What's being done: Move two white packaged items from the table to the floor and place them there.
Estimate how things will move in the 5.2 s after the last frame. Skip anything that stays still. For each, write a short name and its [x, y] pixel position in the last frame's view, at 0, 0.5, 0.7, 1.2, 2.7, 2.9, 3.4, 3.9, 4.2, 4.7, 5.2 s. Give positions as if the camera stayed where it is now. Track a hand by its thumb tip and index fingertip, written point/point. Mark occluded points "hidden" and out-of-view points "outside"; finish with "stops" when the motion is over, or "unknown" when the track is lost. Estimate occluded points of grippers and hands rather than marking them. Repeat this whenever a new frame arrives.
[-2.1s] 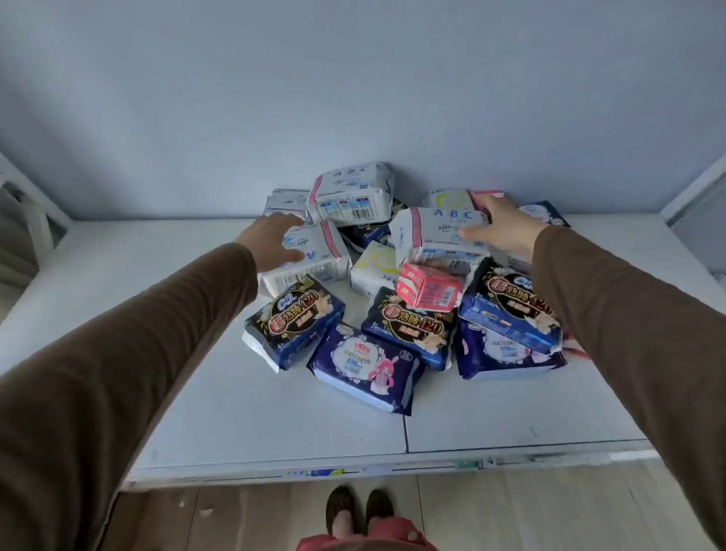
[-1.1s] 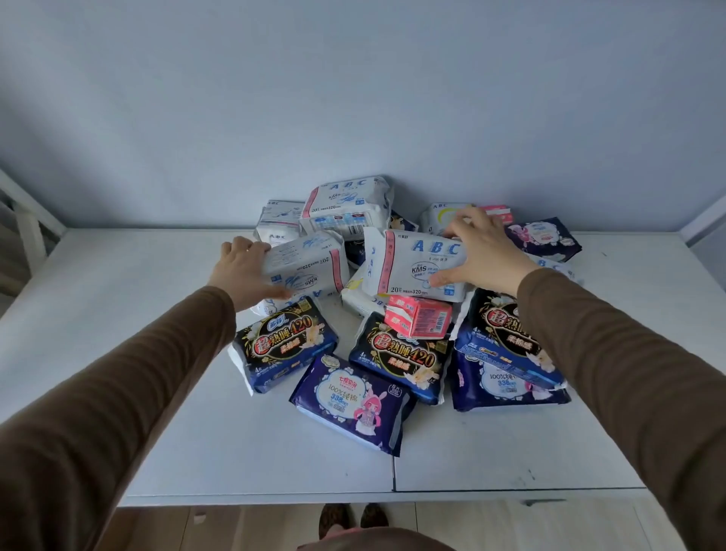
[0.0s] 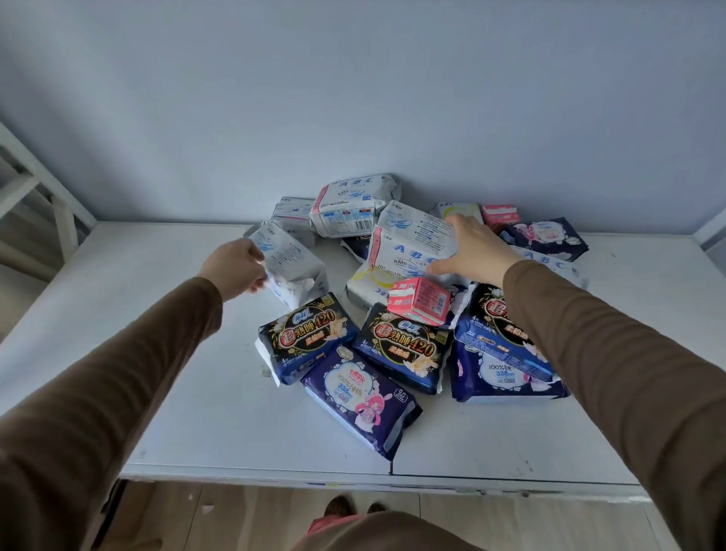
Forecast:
white ABC pad pack: [288, 265] [291, 271] [288, 274] [161, 318] outside [217, 546] [258, 506] stops
white ABC pad pack: [411, 241] [408, 229] [399, 224] [306, 346] outside outside [250, 550] [249, 536] [255, 535] stops
left hand: [255, 273]/[259, 262] [266, 289]/[265, 239] [266, 295]/[253, 258] [154, 343]/[121, 293] outside/[174, 549] outside/[207, 524] [242, 515]/[250, 482] [215, 530]/[227, 501] outside outside outside
right hand: [425, 270]/[446, 222] [422, 258]/[440, 205] [418, 256]/[434, 197] [330, 398]/[356, 307] outside outside outside/[267, 535] outside/[271, 523] outside outside outside

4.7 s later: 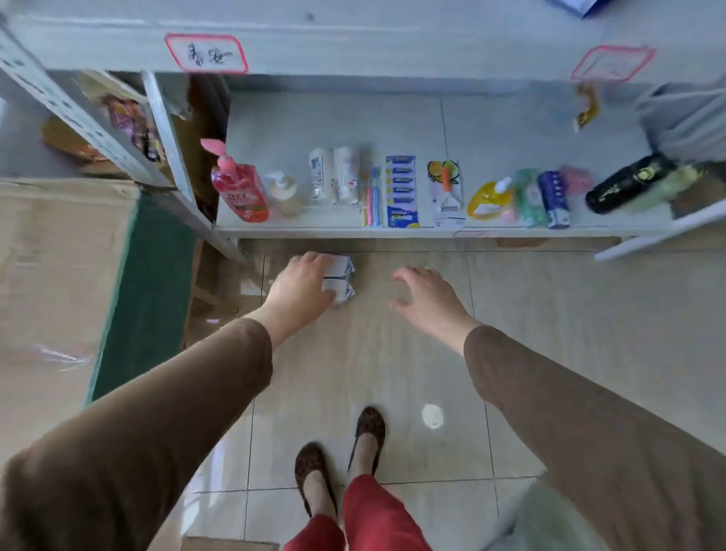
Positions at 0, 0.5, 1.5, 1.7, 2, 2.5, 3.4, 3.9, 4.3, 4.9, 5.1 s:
white ABC pad pack: outside outside outside outside outside outside outside outside [323, 247] [318, 321] [328, 322]
white ABC pad pack: outside outside outside outside outside outside outside outside [485, 249] [347, 354] [341, 351]
left hand: [329, 292]/[329, 258] [496, 138]/[486, 79] outside outside outside outside outside [427, 25]/outside [313, 273]/[286, 211] [297, 337]/[301, 306] [311, 334]/[312, 306]
right hand: [391, 300]/[393, 277] [619, 119]/[613, 81] outside outside outside outside outside outside [508, 288]/[512, 219] [363, 367]/[363, 336] [356, 361]/[357, 336]

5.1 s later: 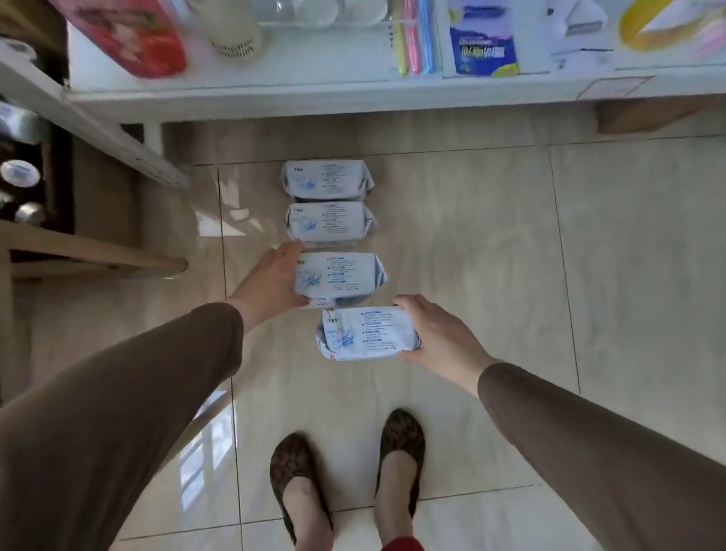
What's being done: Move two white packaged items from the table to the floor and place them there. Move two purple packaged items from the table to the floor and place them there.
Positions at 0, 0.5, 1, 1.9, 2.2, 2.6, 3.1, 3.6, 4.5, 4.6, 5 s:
white ABC pad pack: [338, 278] [336, 261] stops
white ABC pad pack: [369, 332] [340, 311] [332, 306] stops
left hand: [310, 303]/[308, 252] [314, 286]/[310, 241] [283, 308]/[292, 283] unknown
right hand: [398, 351]/[396, 303] [371, 326]/[366, 294] [385, 330]/[383, 291] unknown

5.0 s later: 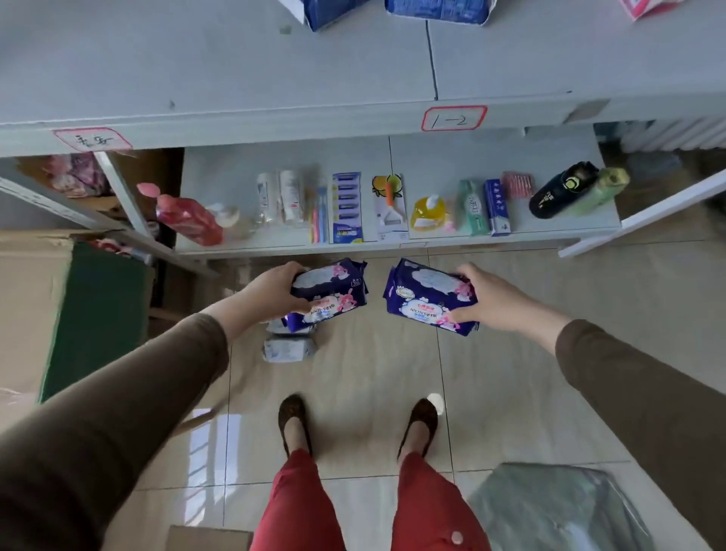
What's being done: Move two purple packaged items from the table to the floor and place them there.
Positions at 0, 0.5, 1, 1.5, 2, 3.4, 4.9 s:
purple pad pack with pink rabbit: [327, 292] [316, 301] [341, 281] [338, 275] stops
purple pad pack with pink rabbit: [431, 296] [358, 326] [350, 308] [336, 293] stops
left hand: [311, 310]/[309, 276] [305, 311]/[307, 291] [330, 286]/[333, 276] [327, 278]/[330, 264] [319, 286]/[322, 271] [466, 5]/outside outside
right hand: [444, 318]/[450, 278] [366, 341]/[369, 319] [364, 317]/[361, 301] [351, 302]/[349, 289] [355, 309]/[356, 294] [563, 6]/outside outside

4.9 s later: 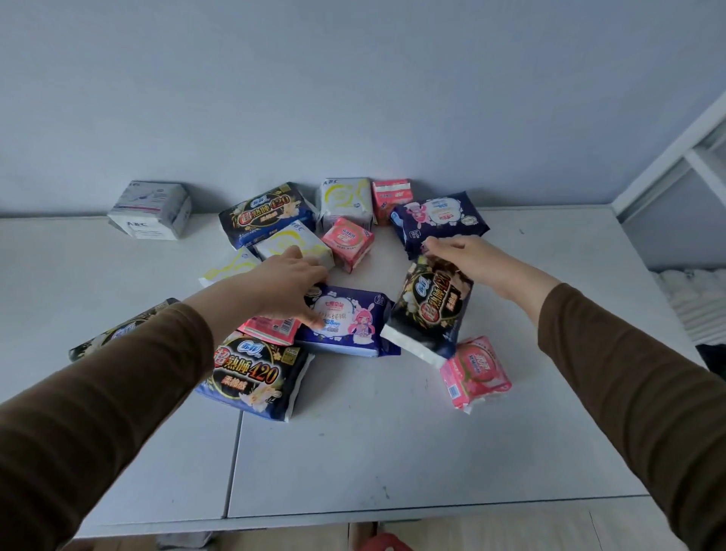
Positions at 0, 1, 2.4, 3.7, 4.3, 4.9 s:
purple pad pack with pink rabbit: [346, 319] [345, 333] outside outside [240, 549] outside
purple pad pack with pink rabbit: [439, 219] [421, 200] outside outside outside outside
left hand: [326, 327]/[326, 285] [326, 348]/[325, 300] outside outside/[231, 545] outside/[225, 534] outside
right hand: [422, 241]/[422, 259] [420, 202]/[442, 173] outside outside outside outside

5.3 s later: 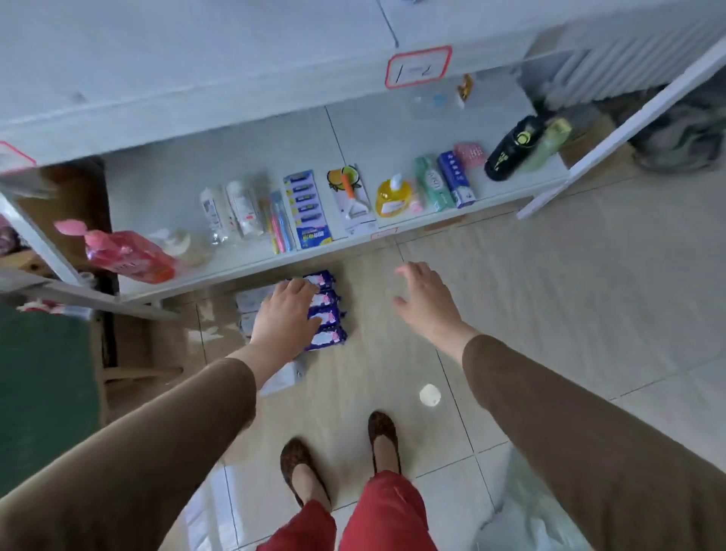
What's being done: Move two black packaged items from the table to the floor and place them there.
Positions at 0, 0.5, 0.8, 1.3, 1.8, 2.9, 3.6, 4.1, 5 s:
black and blue 420 pad pack: outside outside outside outside outside [334, 280] [365, 287] [359, 275] [366, 269]
black and blue 420 pad pack: outside outside outside outside outside [429, 264] [385, 312] [368, 298] [372, 284]
left hand: [320, 315]/[315, 286] [479, 109]/[470, 60] [461, 21]/outside outside outside [322, 304]/[307, 272] [352, 296]/[351, 286] [347, 282]/[348, 268] [358, 299]/[357, 279]
right hand: [396, 297]/[399, 274] [585, 88]/[585, 54] outside outside outside [453, 275]/[440, 245] [403, 318]/[398, 304] [385, 300]/[381, 288] [411, 304]/[408, 286]

